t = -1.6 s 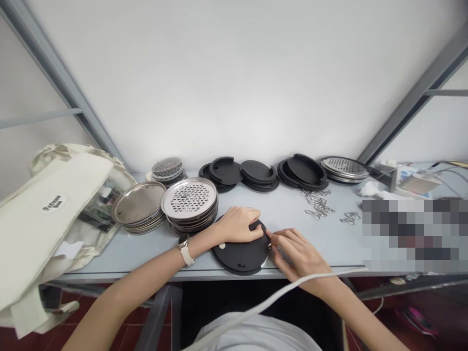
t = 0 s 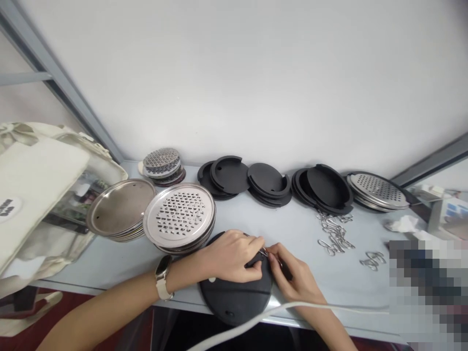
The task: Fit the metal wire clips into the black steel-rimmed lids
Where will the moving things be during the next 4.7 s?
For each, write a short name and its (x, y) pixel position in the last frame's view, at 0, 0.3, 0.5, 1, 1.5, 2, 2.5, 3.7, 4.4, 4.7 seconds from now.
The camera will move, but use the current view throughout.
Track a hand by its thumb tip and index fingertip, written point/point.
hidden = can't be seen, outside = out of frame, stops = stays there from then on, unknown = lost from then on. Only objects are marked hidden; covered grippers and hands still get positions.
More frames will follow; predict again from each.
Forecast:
left hand: (258, 263)/(257, 254) (258, 262)/(255, 252) (258, 261)/(256, 251) (257, 260)/(257, 251) (258, 261)/(258, 253) (261, 260)/(261, 252) (227, 318)/(243, 285) (229, 315)/(242, 284) stops
right hand: (270, 257)/(266, 262) (271, 251)/(264, 252) (274, 250)/(264, 247) (276, 249)/(265, 245) (275, 251)/(265, 248) (276, 253)/(266, 250) (272, 255)/(265, 253) (269, 258)/(261, 251) (269, 258)/(260, 249) (269, 256)/(267, 256)

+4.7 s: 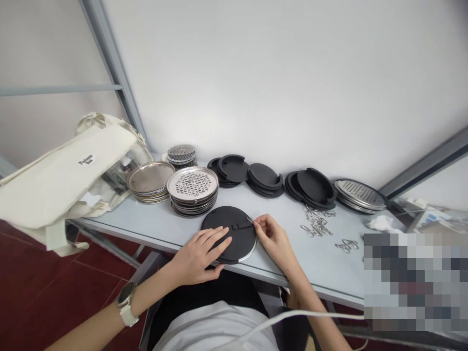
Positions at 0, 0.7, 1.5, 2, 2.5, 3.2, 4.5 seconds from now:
left hand: (219, 263)/(232, 239) (219, 262)/(231, 239) (219, 262)/(231, 239) (219, 263)/(231, 240) (220, 263)/(231, 240) (224, 265)/(232, 242) (217, 244)/(205, 256)
right hand: (256, 223)/(255, 226) (257, 222)/(251, 215) (260, 225)/(247, 217) (257, 225)/(252, 223) (258, 224)/(255, 224) (257, 224)/(253, 223) (257, 224)/(252, 223)

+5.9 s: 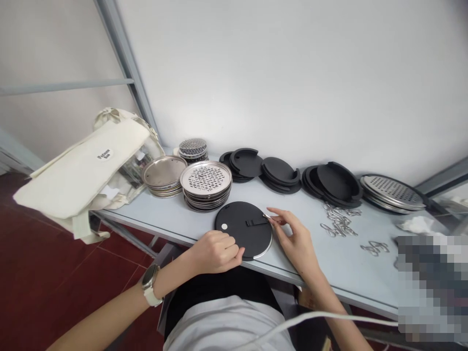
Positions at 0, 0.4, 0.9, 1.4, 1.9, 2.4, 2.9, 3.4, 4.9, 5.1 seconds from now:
left hand: (240, 248)/(228, 256) (240, 248)/(228, 256) (239, 248)/(228, 257) (239, 247)/(228, 257) (238, 247)/(227, 257) (252, 249)/(246, 252) (263, 253)/(256, 254) (259, 254)/(253, 257) (268, 258)/(271, 244) (258, 259)/(268, 237)

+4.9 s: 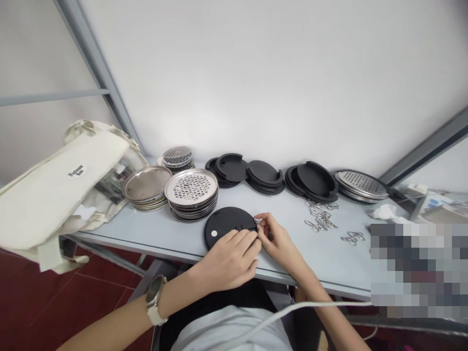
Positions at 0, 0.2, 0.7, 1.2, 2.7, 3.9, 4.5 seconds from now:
left hand: (258, 264)/(260, 249) (250, 265)/(257, 242) stops

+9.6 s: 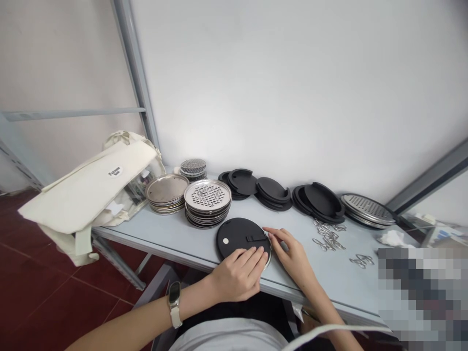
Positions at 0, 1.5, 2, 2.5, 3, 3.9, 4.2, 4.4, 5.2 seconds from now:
metal wire clip: (266, 232) (265, 232) (267, 234) (268, 235) (269, 235) (271, 236) (274, 240) (273, 237) (269, 236)
right hand: (271, 235)/(263, 229) (271, 237)/(262, 229) (269, 239)/(262, 230) (268, 239)/(263, 232) (268, 239)/(264, 235) (278, 232)/(273, 232) (283, 228)/(280, 230) (280, 229)/(277, 232) (272, 234)/(271, 234)

